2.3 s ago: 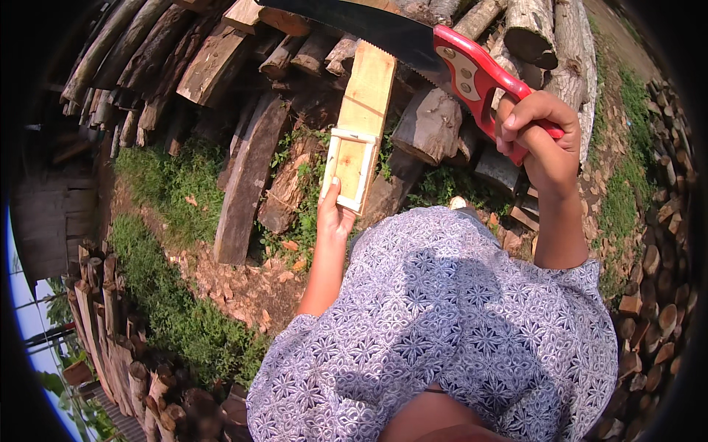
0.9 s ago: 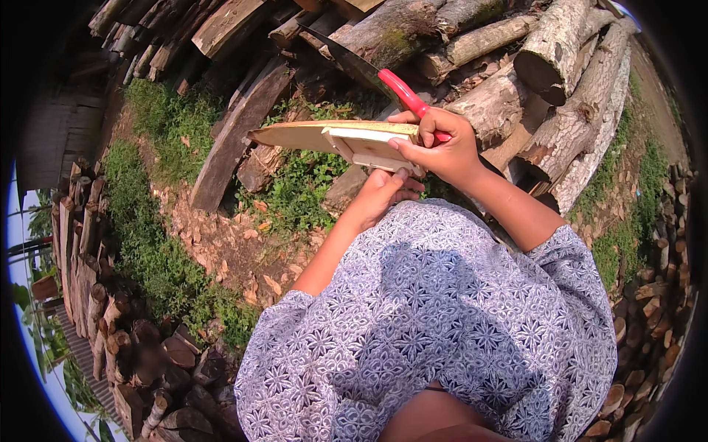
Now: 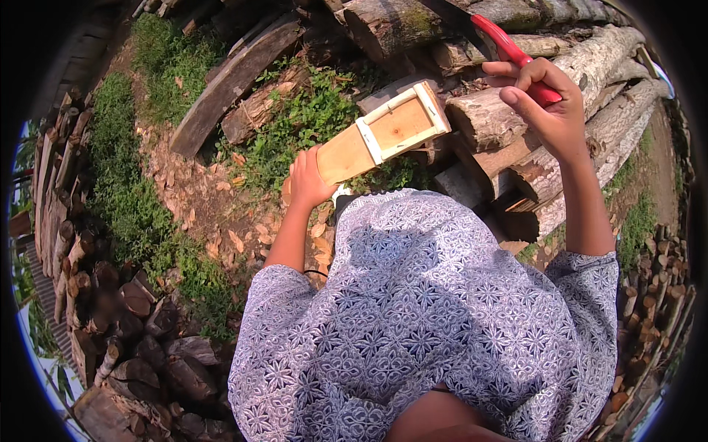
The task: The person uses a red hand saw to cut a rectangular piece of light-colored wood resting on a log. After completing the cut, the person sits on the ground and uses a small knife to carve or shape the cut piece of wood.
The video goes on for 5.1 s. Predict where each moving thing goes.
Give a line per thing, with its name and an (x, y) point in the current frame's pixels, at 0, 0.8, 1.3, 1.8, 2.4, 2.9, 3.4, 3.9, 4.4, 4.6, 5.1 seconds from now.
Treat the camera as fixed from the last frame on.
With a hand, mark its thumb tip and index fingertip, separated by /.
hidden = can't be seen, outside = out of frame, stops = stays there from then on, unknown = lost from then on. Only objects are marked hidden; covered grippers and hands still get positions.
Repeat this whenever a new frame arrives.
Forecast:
red-handled hand saw: (469, 24) (397, 120) (378, 119) (335, 126) (332, 96) (343, 127) (330, 112) (306, 128) (356, 145) (349, 147) (368, 158)
light wooden plank with a small frame on one end: (356, 150) (353, 132) (346, 133) (332, 135) (333, 123) (337, 138) (344, 139) (334, 143) stops
left hand: (340, 176)/(322, 144) (344, 155)/(323, 134) (344, 157)/(322, 127) (333, 158)/(318, 130) (335, 150)/(316, 133) (331, 129)/(319, 139) (334, 125)/(325, 139) (322, 131)/(314, 143) stops
right hand: (501, 92)/(519, 95) (421, 154)/(416, 146) (405, 153)/(400, 147) (359, 162)/(356, 158) (355, 118)/(354, 118) (367, 168)/(368, 140) (345, 130)/(356, 108) (320, 158)/(330, 133) (380, 182)/(386, 158) (372, 189)/(377, 163) (393, 200)/(393, 171)

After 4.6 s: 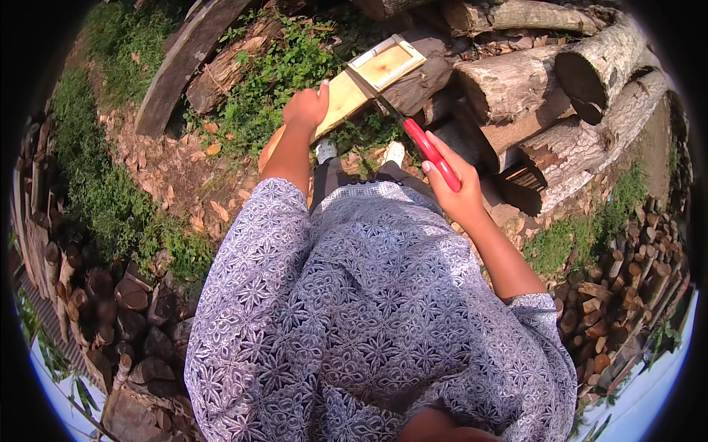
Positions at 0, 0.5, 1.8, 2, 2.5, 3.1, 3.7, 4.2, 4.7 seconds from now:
red-handled hand saw: (396, 115) (410, 124) (388, 109) (384, 126) (357, 116) (553, 200) (568, 236) (561, 189) (500, 161)
light wooden plank with a small frame on one end: (341, 98) (344, 99) (327, 104) (306, 111) (265, 121) (256, 104) (382, 68) stops
left hand: (327, 83)/(318, 102) (328, 83)/(319, 103) (317, 107)/(296, 111) (309, 119)/(278, 121) (249, 128)/(249, 137) (237, 112)/(233, 125) (362, 65)/(339, 74) (373, 65)/(350, 73) (376, 59)/(347, 62)
right hand: (426, 164)/(428, 134) (439, 171)/(439, 141) (448, 157)/(444, 122) (451, 181)/(445, 139) (444, 200)/(447, 147) (558, 326)/(571, 272) (552, 345)/(563, 300) (576, 298)/(577, 254) (531, 222)/(536, 192)

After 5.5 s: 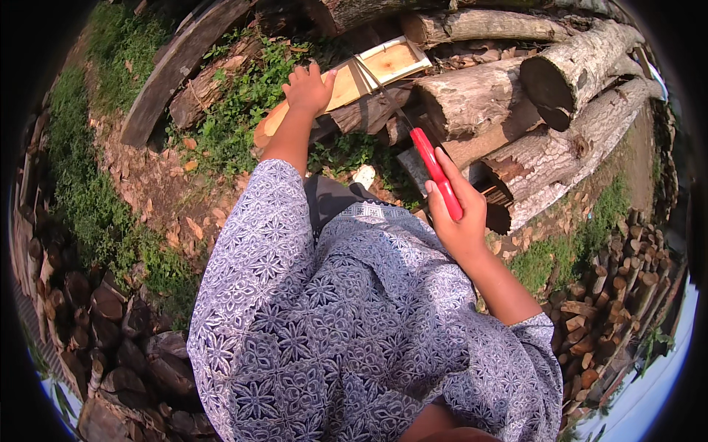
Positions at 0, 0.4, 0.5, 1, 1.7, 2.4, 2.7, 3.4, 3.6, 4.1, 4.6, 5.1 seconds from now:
red-handled hand saw: (406, 122) (403, 120) (400, 120) (394, 114) (396, 106) (396, 127) (396, 126) (387, 110) (392, 119) (396, 125) (384, 115) (398, 132)
left hand: (335, 73)/(314, 67) (357, 104)/(336, 62) (357, 106)/(335, 64) (368, 100)/(338, 67) (365, 99)/(337, 67) (359, 92)/(341, 54) (358, 93)/(332, 59) (361, 96)/(331, 62) (361, 93)/(332, 59) (359, 95)/(333, 62) (361, 94)/(333, 57) (368, 98)/(337, 63)
right hand: (429, 186)/(437, 150) (422, 184)/(432, 148) (420, 185)/(429, 150) (418, 186)/(427, 144) (415, 156)/(423, 131) (405, 168)/(409, 144) (410, 176)/(414, 150) (400, 153)/(408, 128) (401, 162)/(409, 138) (413, 170)/(418, 143) (390, 157)/(397, 135) (412, 178)/(418, 150)

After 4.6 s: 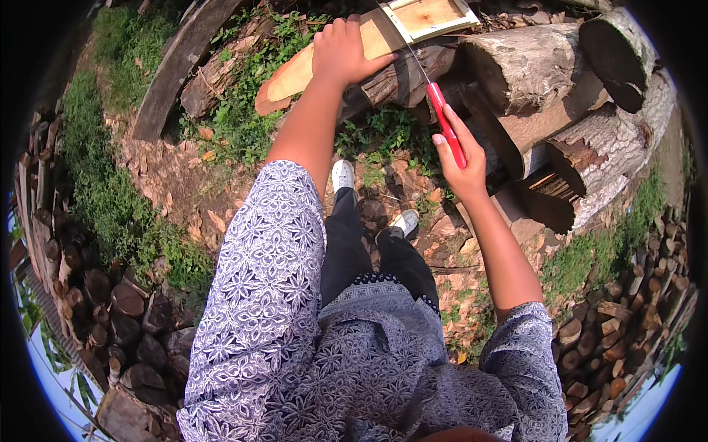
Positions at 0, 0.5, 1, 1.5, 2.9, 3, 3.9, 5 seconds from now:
red-handled hand saw: (426, 77) (451, 93) (426, 54) (430, 71) (677, 311) (672, 306) (472, 276) (311, 313)
light wooden plank with a small frame on one end: (368, 38) (374, 41) (378, 43) (377, 45) (228, 23) (222, 47) (191, 252) (242, 258)
left hand: (392, 59)/(353, 17) (401, 63)/(358, 21) (401, 65)/(360, 25) (400, 64)/(362, 21) (263, 110)/(286, 59) (259, 118)/(282, 68) (225, 271)/(273, 175) (101, 164)/(143, 112)
right hand: (436, 133)/(444, 104) (472, 160)/(480, 121) (451, 108)/(454, 73) (451, 131)/(459, 96) (590, 419)/(606, 395) (591, 410)/(606, 388) (480, 411)/(534, 410) (418, 412)/(472, 419)

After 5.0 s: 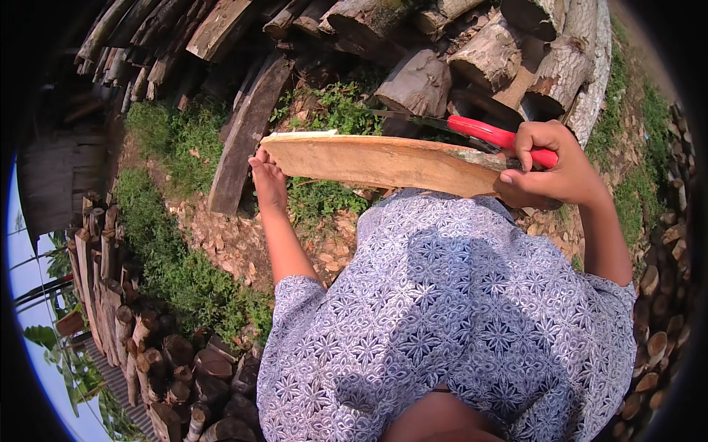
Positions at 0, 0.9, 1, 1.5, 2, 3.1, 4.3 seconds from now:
red-handled hand saw: (440, 123) (531, 38) (532, 52) (564, 23) (559, 21) (483, 66) (479, 102)
light wooden plank with a small frame on one end: (393, 162) (377, 99) (376, 99) (378, 104) (384, 106) (401, 88) (404, 89)
left hand: (249, 161)/(271, 139) (330, 143)/(343, 146) (332, 139)/(345, 141) (339, 145)/(349, 150) (344, 149)/(353, 153) (373, 110)/(372, 122) (388, 107)/(376, 115)
right hand: (512, 180)/(537, 166) (611, 110)/(626, 110) (615, 120)/(630, 120) (652, 105)/(654, 101) (644, 85)/(646, 83) (534, 82)/(520, 66) (520, 127)/(518, 117)

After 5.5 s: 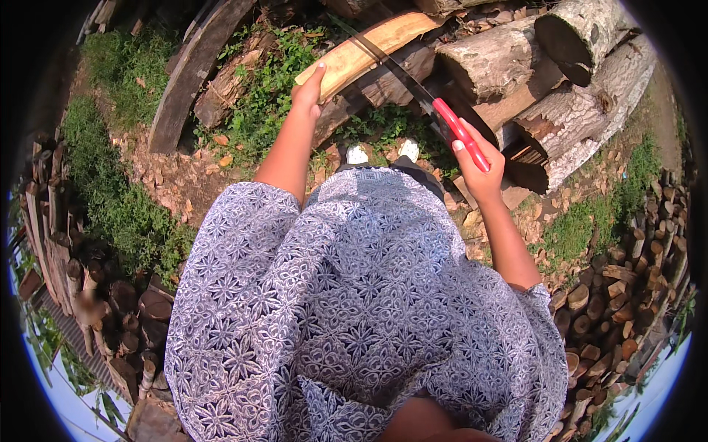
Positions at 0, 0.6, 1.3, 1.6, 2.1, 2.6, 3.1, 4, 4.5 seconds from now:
red-handled hand saw: (421, 94) (425, 106) (441, 111) (426, 106) (451, 107) (447, 100) (446, 89) (404, 58) (438, 106)
light wooden plank with a small frame on one end: (364, 52) (363, 48) (363, 46) (380, 53) (402, 51) (397, 53) (396, 49) (396, 45) (401, 49)
left hand: (323, 62)/(322, 74) (322, 61)/(320, 73) (323, 59)/(318, 72) (349, 72)/(309, 74) (382, 94)/(359, 49) (377, 88)/(356, 46) (380, 83)/(356, 41) (383, 81)/(357, 43) (390, 87)/(361, 52)
right hand: (455, 142)/(461, 120) (456, 161)/(463, 137) (477, 172)/(483, 143) (454, 162)/(461, 138) (483, 163)/(491, 139) (473, 150)/(477, 119) (461, 125)/(456, 92) (417, 80)/(411, 57) (463, 147)/(458, 121)

